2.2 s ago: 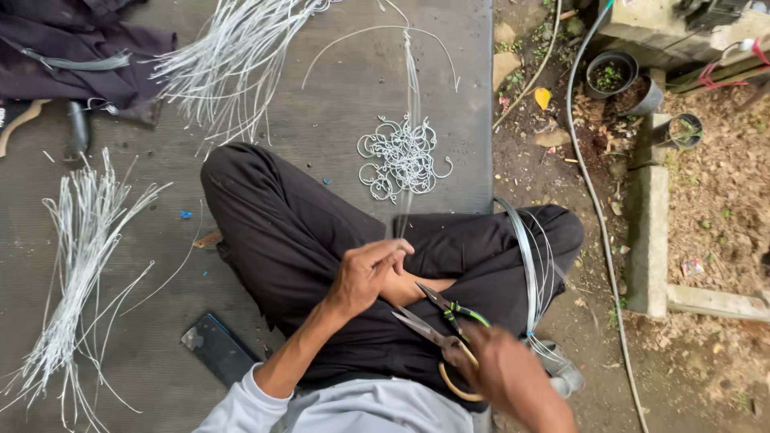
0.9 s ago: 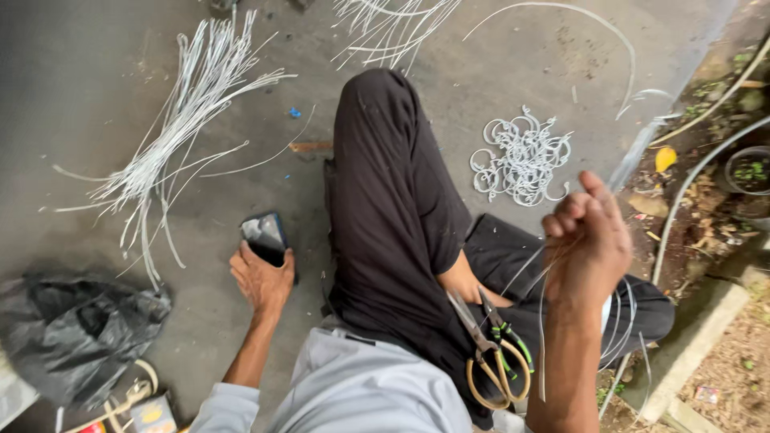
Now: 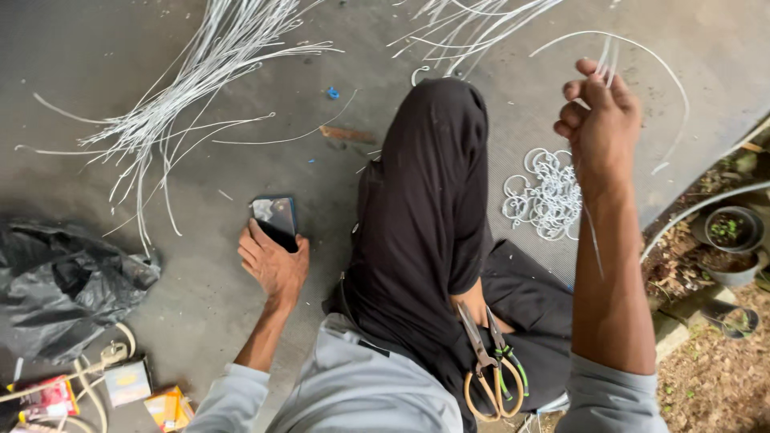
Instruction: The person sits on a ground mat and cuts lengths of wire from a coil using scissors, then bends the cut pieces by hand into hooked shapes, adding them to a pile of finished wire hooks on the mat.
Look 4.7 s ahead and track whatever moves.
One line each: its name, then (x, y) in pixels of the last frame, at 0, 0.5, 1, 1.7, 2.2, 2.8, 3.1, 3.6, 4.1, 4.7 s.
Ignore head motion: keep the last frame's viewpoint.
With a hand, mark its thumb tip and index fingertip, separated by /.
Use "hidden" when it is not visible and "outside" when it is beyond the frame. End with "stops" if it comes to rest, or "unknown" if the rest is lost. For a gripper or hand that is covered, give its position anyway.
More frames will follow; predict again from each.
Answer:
three-strand wire hanger with hook: (594, 114) (587, 78) (617, 82) (731, 97) stops
left hand: (302, 230)/(243, 207) (300, 233)/(244, 213) (294, 228)/(239, 209) (287, 218)/(232, 202) (286, 216)/(228, 200) (289, 216)/(233, 202) (291, 215)/(227, 198) (446, 306)/(461, 301) (501, 348)/(533, 340) (454, 399)/(467, 393)
right hand: (593, 79)/(579, 69) (589, 34)/(575, 27) unknown

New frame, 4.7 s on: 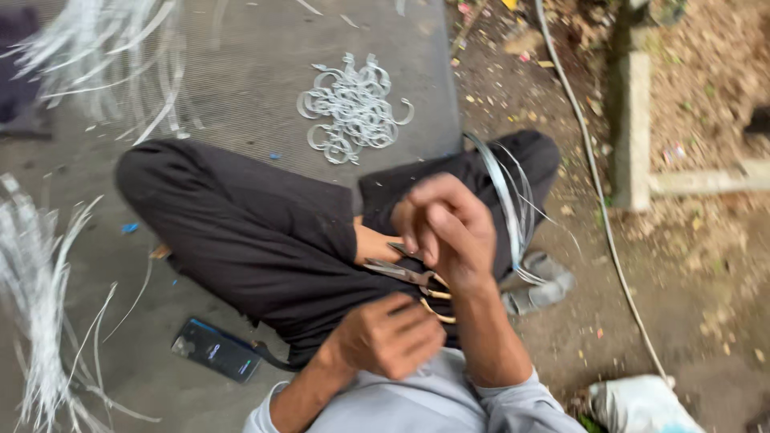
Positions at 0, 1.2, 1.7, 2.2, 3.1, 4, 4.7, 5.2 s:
bundle of cut wires with looped ends: (40, 335) (40, 335) (40, 335) (54, 328) (3, 357) (113, 318) (35, 314) (30, 317)
a few long wire strands: hidden (609, 420) hidden hidden (426, 238) (330, 255) (306, 136) (378, 99)
left hand: (427, 341)/(430, 328) (489, 261)/(515, 243) (453, 233)/(481, 217) (95, 313)/(13, 323) (10, 369)/outside (106, 330)/(96, 316) (43, 333)/(19, 310) (18, 332)/outside
right hand: (456, 208)/(427, 194) outside/(723, 432) unknown

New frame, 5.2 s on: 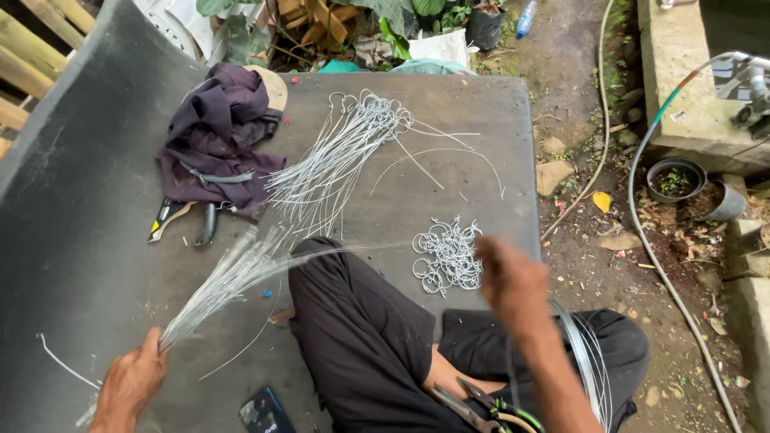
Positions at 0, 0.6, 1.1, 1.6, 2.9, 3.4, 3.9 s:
bundle of cut wires with looped ends: (178, 328) (158, 348) (181, 341) stops
a few long wire strands: (475, 243) (572, 244) (557, 303) (577, 359) (655, 389) (688, 405) outside
left hand: (165, 337)/(156, 328) (172, 349)/(141, 346) (410, 335)/(401, 301) (510, 386)/(509, 395) unknown
right hand: (487, 244)/(483, 234) (607, 256)/(604, 256) (592, 288)/(596, 298) (607, 343)/(585, 332) (733, 396)/(692, 400) outside/(763, 430) outside

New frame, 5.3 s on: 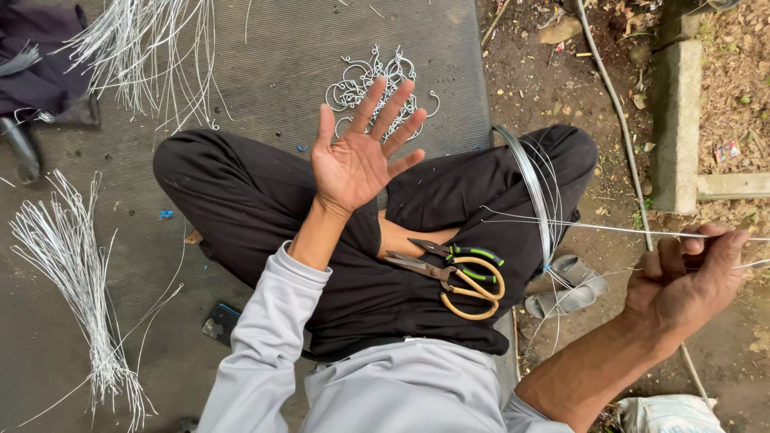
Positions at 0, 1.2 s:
a few long wire strands: (656, 232) (620, 210)
left hand: (323, 107)/(381, 81) (344, 94)/(327, 81)
right hand: (745, 248)/(704, 250) (696, 213)/(656, 217)

